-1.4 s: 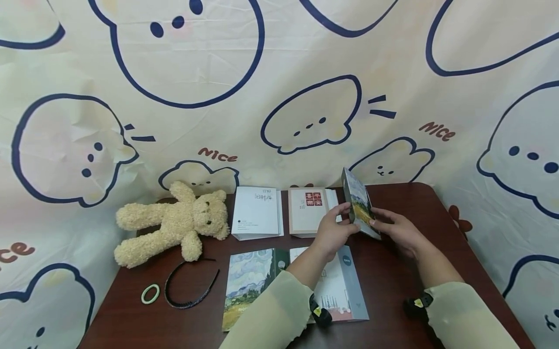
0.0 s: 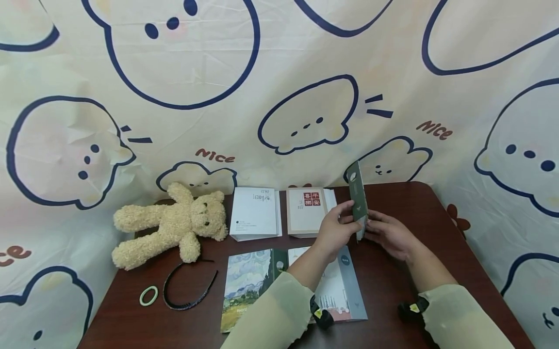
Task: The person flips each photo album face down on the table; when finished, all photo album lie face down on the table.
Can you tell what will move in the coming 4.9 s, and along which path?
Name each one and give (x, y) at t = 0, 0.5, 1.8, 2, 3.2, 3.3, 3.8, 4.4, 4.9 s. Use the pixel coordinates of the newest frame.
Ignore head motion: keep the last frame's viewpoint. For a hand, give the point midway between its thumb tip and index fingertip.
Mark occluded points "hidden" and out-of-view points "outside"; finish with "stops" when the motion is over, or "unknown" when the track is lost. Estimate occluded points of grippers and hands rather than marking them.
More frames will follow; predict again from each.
green landscape-painting photo album: (358, 199) (360, 199) (365, 198) (367, 198) (376, 205) (376, 205) (376, 207) stops
left hand: (354, 212) (355, 213) (360, 222) (362, 225) (368, 233) (368, 234) (365, 232) (362, 232) (359, 230)
right hand: (358, 215) (362, 208) (370, 197) (373, 199) (394, 205) (396, 206) (396, 206) (394, 210) (393, 211)

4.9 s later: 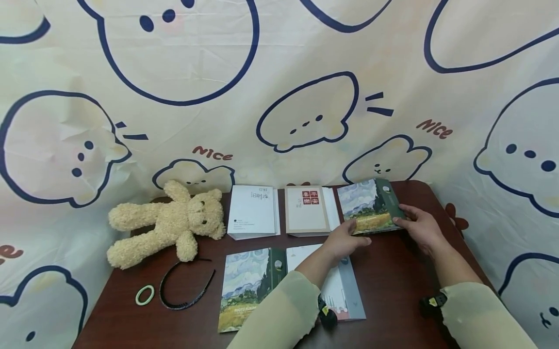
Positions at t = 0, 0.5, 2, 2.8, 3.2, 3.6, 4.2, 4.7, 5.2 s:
left hand: (358, 229) (358, 228) (334, 224) (308, 220) (297, 217) (289, 216) (284, 217) stops
right hand: (392, 211) (392, 214) (371, 209) (339, 211) (327, 214) (319, 216) (314, 219) stops

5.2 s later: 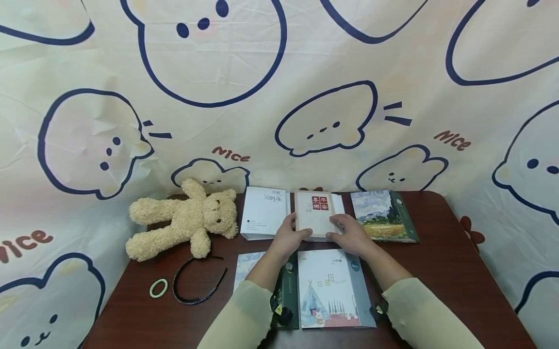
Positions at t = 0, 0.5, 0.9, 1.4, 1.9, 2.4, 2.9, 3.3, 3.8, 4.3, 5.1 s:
beige photo album with red characters: (317, 214) (315, 215) (313, 213) (313, 210) (313, 209) (312, 208) (310, 207) stops
left hand: (297, 221) (294, 220) (292, 219) (294, 217) (294, 215) (296, 213) (297, 212) (298, 210) (300, 210) (302, 210) (305, 212)
right hand: (324, 226) (323, 226) (320, 224) (319, 222) (316, 222) (315, 222) (311, 222) (309, 221) (307, 222) (306, 222) (311, 209)

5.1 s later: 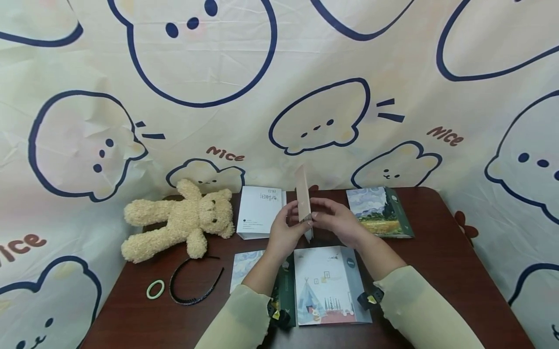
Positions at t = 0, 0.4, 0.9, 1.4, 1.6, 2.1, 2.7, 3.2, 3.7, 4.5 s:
beige photo album with red characters: (304, 202) (307, 201) (314, 201) (319, 203) (321, 204) (324, 204) (323, 207) (321, 208) stops
left hand: (300, 210) (303, 212) (307, 217) (311, 223) (312, 225) (314, 228) (312, 229) (309, 231) (306, 231) (304, 230)
right hand: (306, 207) (308, 202) (317, 202) (325, 204) (329, 205) (336, 208) (338, 212) (339, 216) stops

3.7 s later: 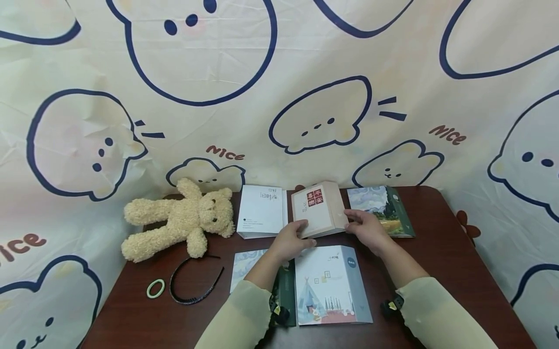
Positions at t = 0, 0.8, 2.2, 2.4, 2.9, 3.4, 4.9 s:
left hand: (306, 231) (305, 229) (296, 228) (292, 226) (280, 226) (263, 225) (235, 227)
right hand: (339, 217) (339, 220) (335, 219) (331, 218) (318, 218) (301, 223) (271, 228)

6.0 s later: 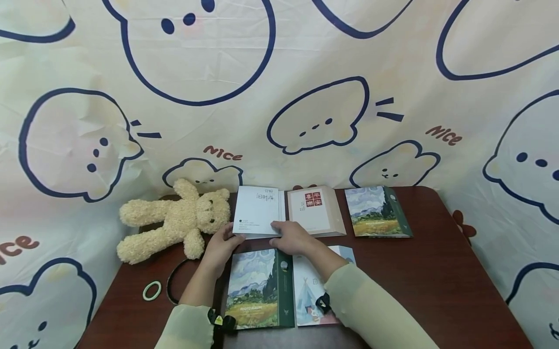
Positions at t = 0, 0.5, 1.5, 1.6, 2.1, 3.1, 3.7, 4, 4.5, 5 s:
white photo album: (259, 211) (256, 210) (254, 206) (253, 206) (251, 204) (246, 202) (248, 203) (254, 203) (262, 205) (268, 206)
left hand: (237, 228) (234, 226) (232, 219) (231, 219) (229, 215) (228, 214) (237, 216) (245, 218) (252, 219) (257, 223)
right hand: (265, 232) (263, 232) (260, 228) (260, 228) (253, 226) (245, 215) (249, 212) (255, 210) (265, 209) (274, 210)

